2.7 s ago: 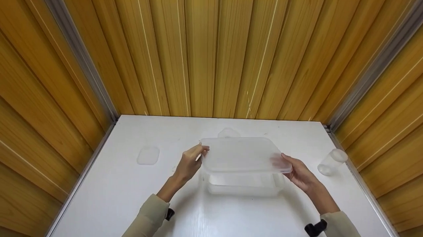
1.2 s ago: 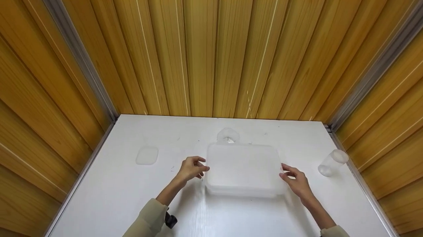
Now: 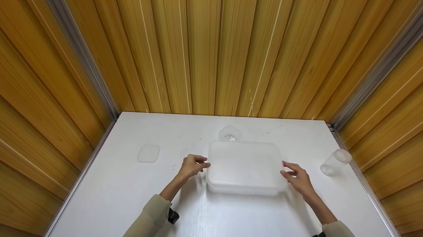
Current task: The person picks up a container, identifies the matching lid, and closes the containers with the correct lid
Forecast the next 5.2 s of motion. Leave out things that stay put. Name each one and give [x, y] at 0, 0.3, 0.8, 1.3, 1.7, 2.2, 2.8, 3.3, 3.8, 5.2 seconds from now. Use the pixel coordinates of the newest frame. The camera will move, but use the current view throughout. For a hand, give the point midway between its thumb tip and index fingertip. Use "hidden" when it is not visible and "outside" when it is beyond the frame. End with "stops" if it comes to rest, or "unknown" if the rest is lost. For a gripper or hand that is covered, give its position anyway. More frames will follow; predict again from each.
left hand: [212, 165] [213, 163] [213, 164] [212, 167] [212, 176] [212, 177] [212, 166] [217, 166] [215, 168] [219, 168]
right hand: [285, 169] [286, 168] [285, 169] [285, 169] [286, 176] [286, 179] [286, 168] [274, 160] [270, 161] [263, 161]

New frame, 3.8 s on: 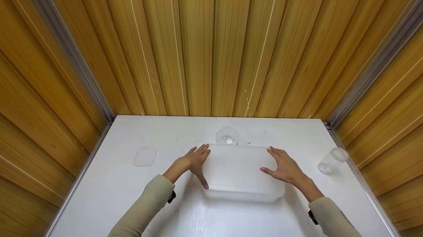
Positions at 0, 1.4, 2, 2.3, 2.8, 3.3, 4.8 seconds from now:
large clear rectangular container: [243, 174] [243, 174] [243, 174] [243, 174] [243, 174] [241, 176] [274, 160]
large translucent rectangular lid: [243, 169] [243, 169] [243, 169] [243, 169] [242, 170] [242, 170] [274, 154]
left hand: [212, 170] [217, 170] [221, 172] [220, 171] [209, 170] [211, 178] [245, 163]
right hand: [268, 161] [261, 161] [260, 162] [260, 161] [278, 167] [284, 179] [316, 165]

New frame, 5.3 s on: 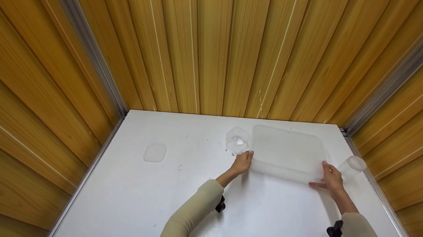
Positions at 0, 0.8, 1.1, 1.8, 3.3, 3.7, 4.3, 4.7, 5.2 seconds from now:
small clear square container: [238, 140] [238, 140] [238, 140] [238, 140] [238, 167] [237, 176] stops
left hand: [255, 158] [257, 152] [252, 156] [228, 133] [230, 169] [229, 178] [232, 180] [228, 180] [182, 152]
right hand: [329, 164] [331, 169] [305, 178] [243, 158] [253, 173] [253, 181] [255, 182] [254, 183] [249, 184]

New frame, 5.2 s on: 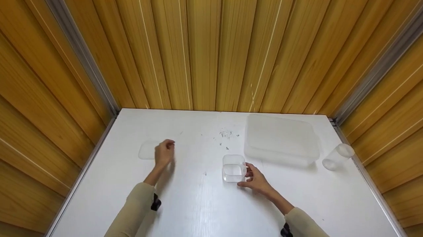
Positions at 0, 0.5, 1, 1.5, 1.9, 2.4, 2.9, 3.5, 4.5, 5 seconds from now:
small translucent square lid: [149, 150] [149, 150] [153, 149] [164, 152] [184, 139] [211, 139] [233, 158] [234, 158] [234, 152] [234, 157]
left hand: [177, 148] [138, 156] [144, 157] [156, 155] [178, 143] [205, 146] [226, 161] [228, 162] [232, 159] [227, 157]
right hand: [244, 176] [242, 173] [242, 174] [242, 176] [242, 174] [241, 174] [241, 174] [244, 174] [250, 155] [250, 158]

